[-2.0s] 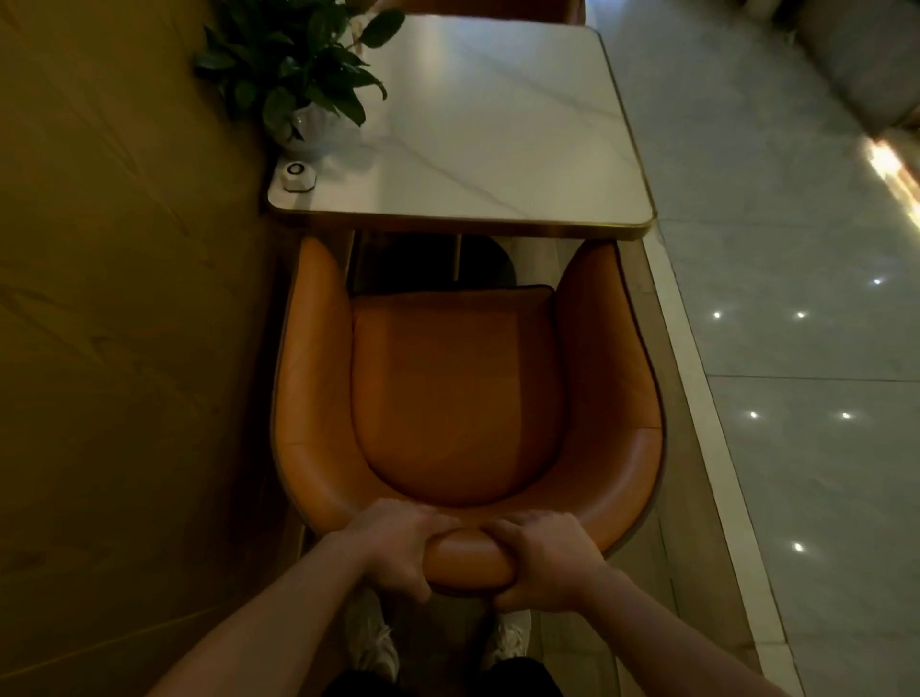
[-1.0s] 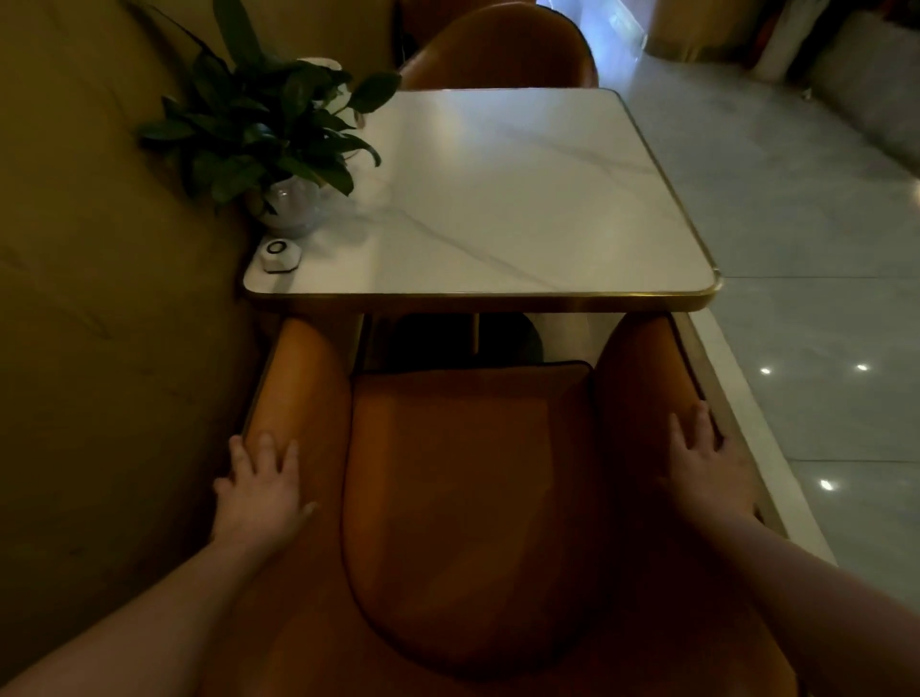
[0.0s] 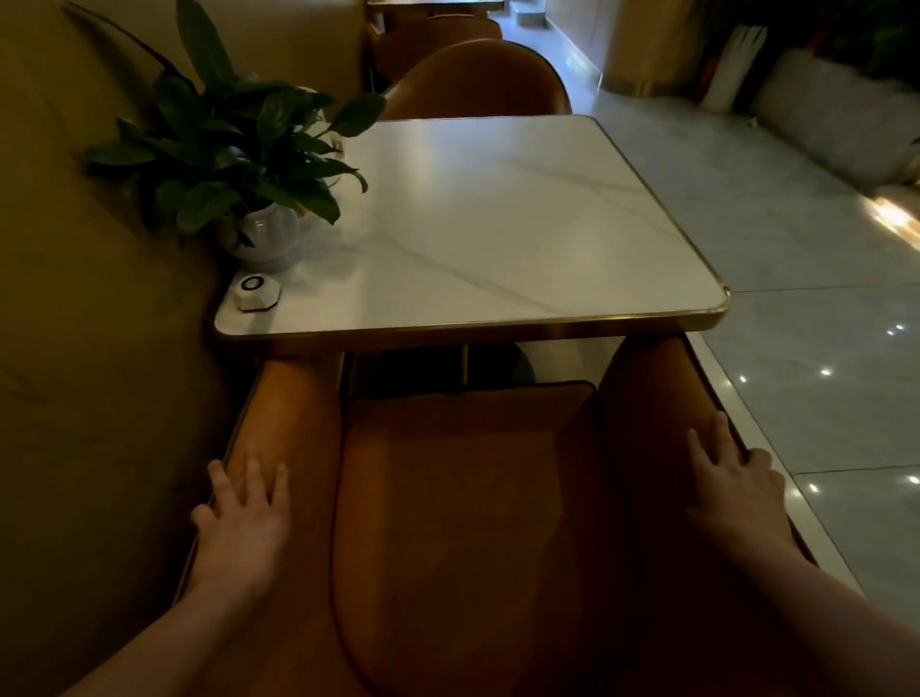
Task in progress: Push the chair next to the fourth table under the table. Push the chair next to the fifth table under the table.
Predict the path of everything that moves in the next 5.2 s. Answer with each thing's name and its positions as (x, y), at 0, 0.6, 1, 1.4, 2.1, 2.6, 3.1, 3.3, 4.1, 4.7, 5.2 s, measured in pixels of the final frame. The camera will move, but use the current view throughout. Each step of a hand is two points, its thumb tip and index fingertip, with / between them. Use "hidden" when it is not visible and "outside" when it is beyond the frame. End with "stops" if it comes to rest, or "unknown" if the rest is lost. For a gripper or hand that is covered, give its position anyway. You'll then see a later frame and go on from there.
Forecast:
orange leather armchair: (482, 553) (487, 553) (489, 553) (489, 560) (487, 574) (493, 575) (504, 567) stops
left hand: (277, 525)/(281, 458) (289, 518)/(284, 454) (300, 525)/(288, 454) (304, 522)/(291, 448) (303, 528)/(289, 449) (319, 523)/(293, 457) (339, 556)/(296, 476) (354, 573)/(299, 488) (438, 507)/(376, 416) (785, 363)/(707, 302) (840, 198)/(785, 157)
right hand: (687, 501)/(690, 422) (684, 490)/(691, 412) (694, 495)/(699, 415) (696, 499)/(700, 417) (691, 508)/(700, 425) (690, 497)/(700, 425) (675, 515)/(686, 439) (693, 514)/(701, 430) (749, 449)/(749, 376) outside outside

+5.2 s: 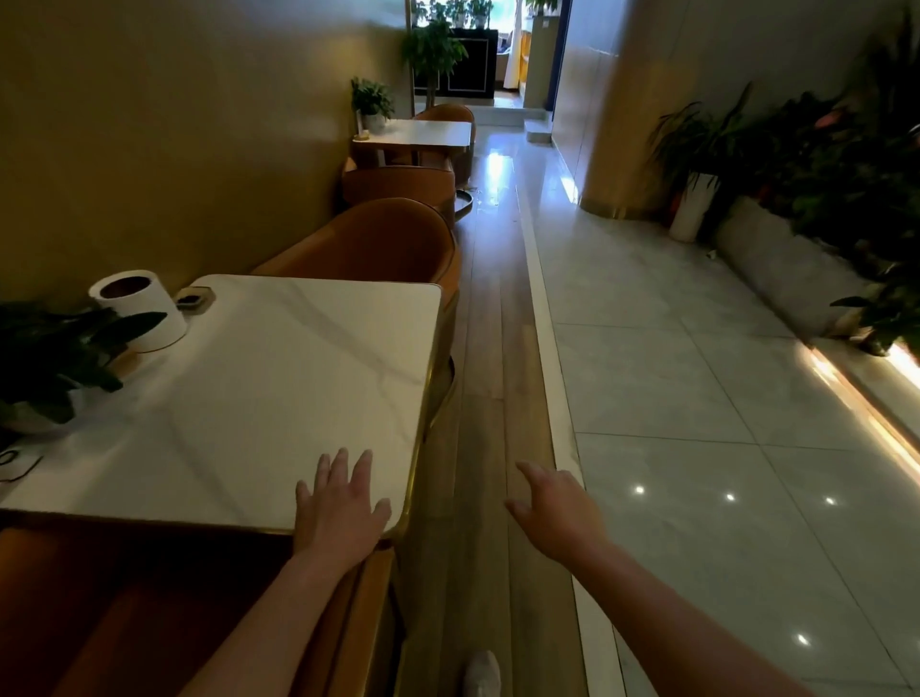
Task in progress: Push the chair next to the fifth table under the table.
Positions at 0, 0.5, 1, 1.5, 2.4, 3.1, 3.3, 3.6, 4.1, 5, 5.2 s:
orange leather armchair: (374, 251) (374, 251) (374, 251) (374, 251) (374, 251) (395, 253) (390, 262) (385, 268) (382, 267) (362, 283) (362, 294)
left hand: (387, 489)/(364, 441) (462, 355)/(441, 328) (502, 297)/(478, 281) (484, 235)/(464, 225) (441, 205)/(423, 205) (410, 202)/(406, 219) (408, 209)/(414, 223) (411, 213)/(419, 225) (407, 205)/(412, 224) (396, 228)/(401, 240) (403, 245)/(404, 257)
right hand: (504, 490)/(517, 451) (542, 342)/(547, 325) (559, 271)/(555, 262) (517, 215)/(512, 209) (452, 186)/(446, 189) (381, 198)/(367, 199) (371, 208)/(356, 211) (363, 218)/(351, 222) (354, 222)/(341, 224) (310, 230)/(294, 234) (301, 238)/(288, 242)

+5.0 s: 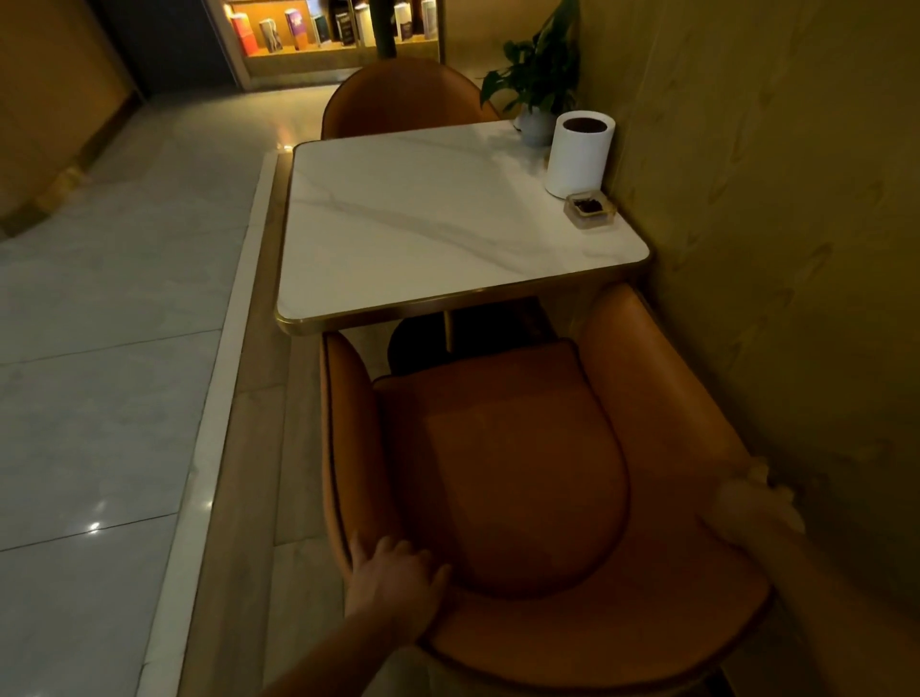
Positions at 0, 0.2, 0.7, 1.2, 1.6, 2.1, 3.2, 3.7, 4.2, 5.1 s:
orange leather armchair: (510, 486) (508, 483) (515, 483) (514, 459) (516, 449) (512, 443) (519, 454) (525, 460) (547, 447) (570, 468)
left hand: (447, 561)/(433, 559) (414, 522)/(406, 501) (398, 492)/(385, 446) (400, 495)/(392, 442) (404, 474)/(397, 432) (396, 461)/(386, 425) (397, 450)/(387, 418) (462, 509)/(448, 482) (632, 615)/(573, 549) (621, 576)/(573, 554)
right hand: (707, 496)/(726, 466) (703, 473)/(710, 444) (659, 420)/(664, 371) (657, 400)/(656, 350) (651, 397)/(654, 349) (638, 393)/(645, 347) (648, 384)/(652, 342) (621, 447)/(624, 403) (608, 594)/(584, 544) (627, 565)/(620, 558)

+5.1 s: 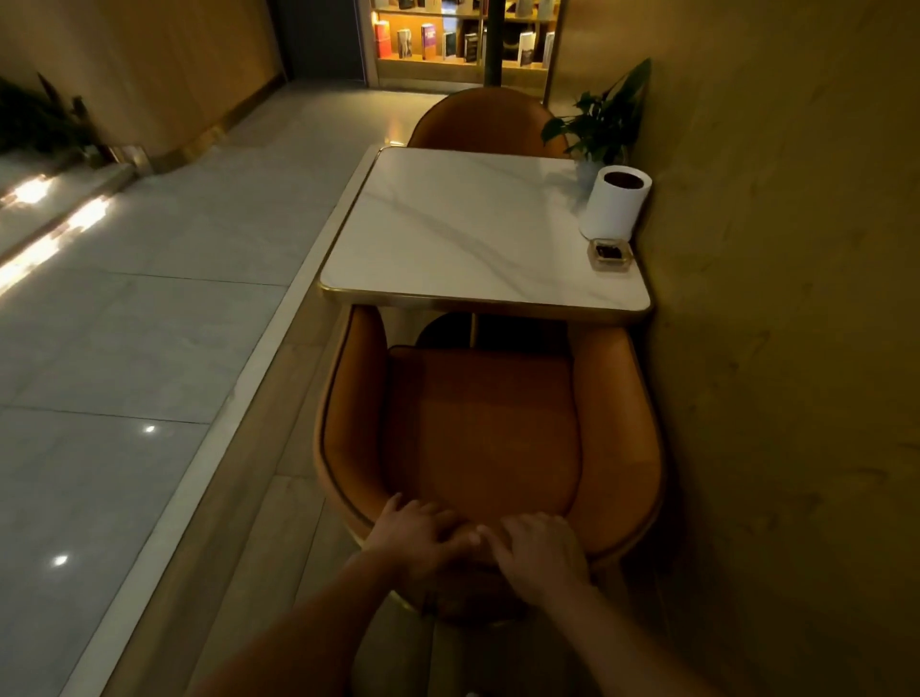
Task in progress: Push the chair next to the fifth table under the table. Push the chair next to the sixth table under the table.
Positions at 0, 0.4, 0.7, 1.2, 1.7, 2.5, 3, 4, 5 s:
orange leather armchair: (486, 453) (485, 446) (484, 450) (484, 440) (478, 444) (463, 440) (463, 440) hidden hidden
left hand: (480, 532)/(466, 518) (464, 510)/(454, 523) (462, 511)/(451, 521) (464, 507)/(454, 513) (454, 503)/(443, 527) (306, 452)/(294, 422) (66, 467)/(34, 435) outside unknown
right hand: (483, 522)/(501, 533) (492, 515)/(509, 531) (493, 514)/(508, 531) (485, 511)/(502, 524) (493, 496)/(506, 524) (383, 424)/(397, 422) (141, 413)/(173, 408) outside unknown

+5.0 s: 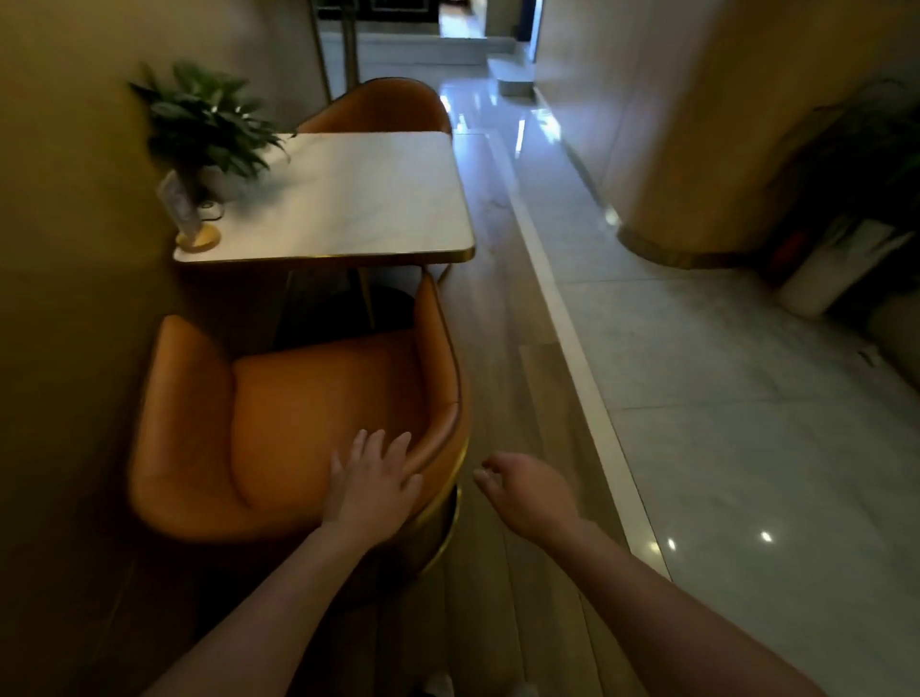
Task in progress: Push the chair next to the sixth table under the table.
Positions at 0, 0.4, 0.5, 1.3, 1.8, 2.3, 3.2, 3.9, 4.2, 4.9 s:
orange leather armchair: (316, 431) (334, 414) (337, 411) (307, 407) (298, 405) (282, 408) (284, 400) (279, 397) (287, 395) (293, 390)
left hand: (414, 467)/(400, 426) (351, 457)/(328, 446) (338, 462)/(316, 456) (321, 499)/(309, 511) (279, 475)/(277, 490) (282, 474)/(277, 492) (257, 459)/(250, 481) (237, 442)/(232, 463) (240, 440)/(229, 461) (253, 427)/(251, 436)
right hand: (470, 466)/(477, 470) (398, 443)/(403, 439) (392, 440)/(397, 436) (394, 452)/(400, 468) (364, 454)/(375, 473) (318, 462)/(338, 484) (325, 449)/(338, 461) (307, 439)/(320, 456) (302, 443)/(313, 458) (307, 415)/(323, 420)

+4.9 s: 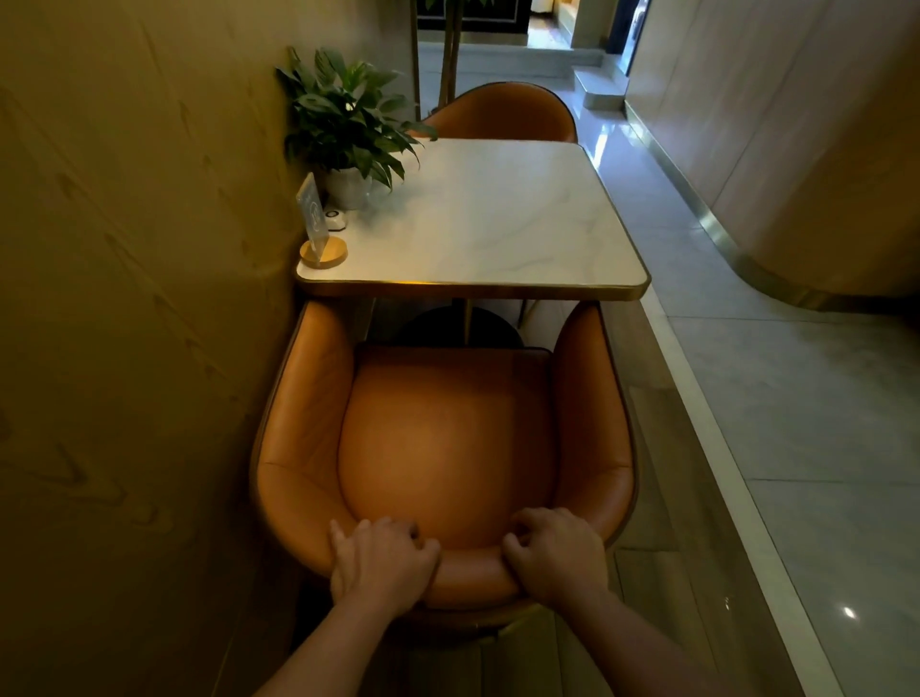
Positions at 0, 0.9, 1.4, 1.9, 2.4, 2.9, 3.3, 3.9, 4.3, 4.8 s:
orange leather armchair: (448, 460) (449, 454) (447, 450) (449, 451) (437, 429) stops
left hand: (428, 530)/(413, 533) (403, 512)/(393, 512) (403, 509)/(393, 514) (404, 515)/(393, 508) (405, 493)/(386, 444) (404, 474)/(390, 408) (518, 437)/(502, 373) (724, 342)/(700, 288) (726, 286)/(706, 245) (739, 255)/(720, 224)
right hand: (505, 524)/(514, 525) (511, 510)/(516, 503) (512, 508)/(517, 499) (511, 513)/(517, 503) (515, 493)/(527, 473) (535, 467)/(551, 441) (625, 437)/(632, 412) (805, 356)/(800, 337) (799, 295)/(797, 285) (798, 252)/(794, 247)

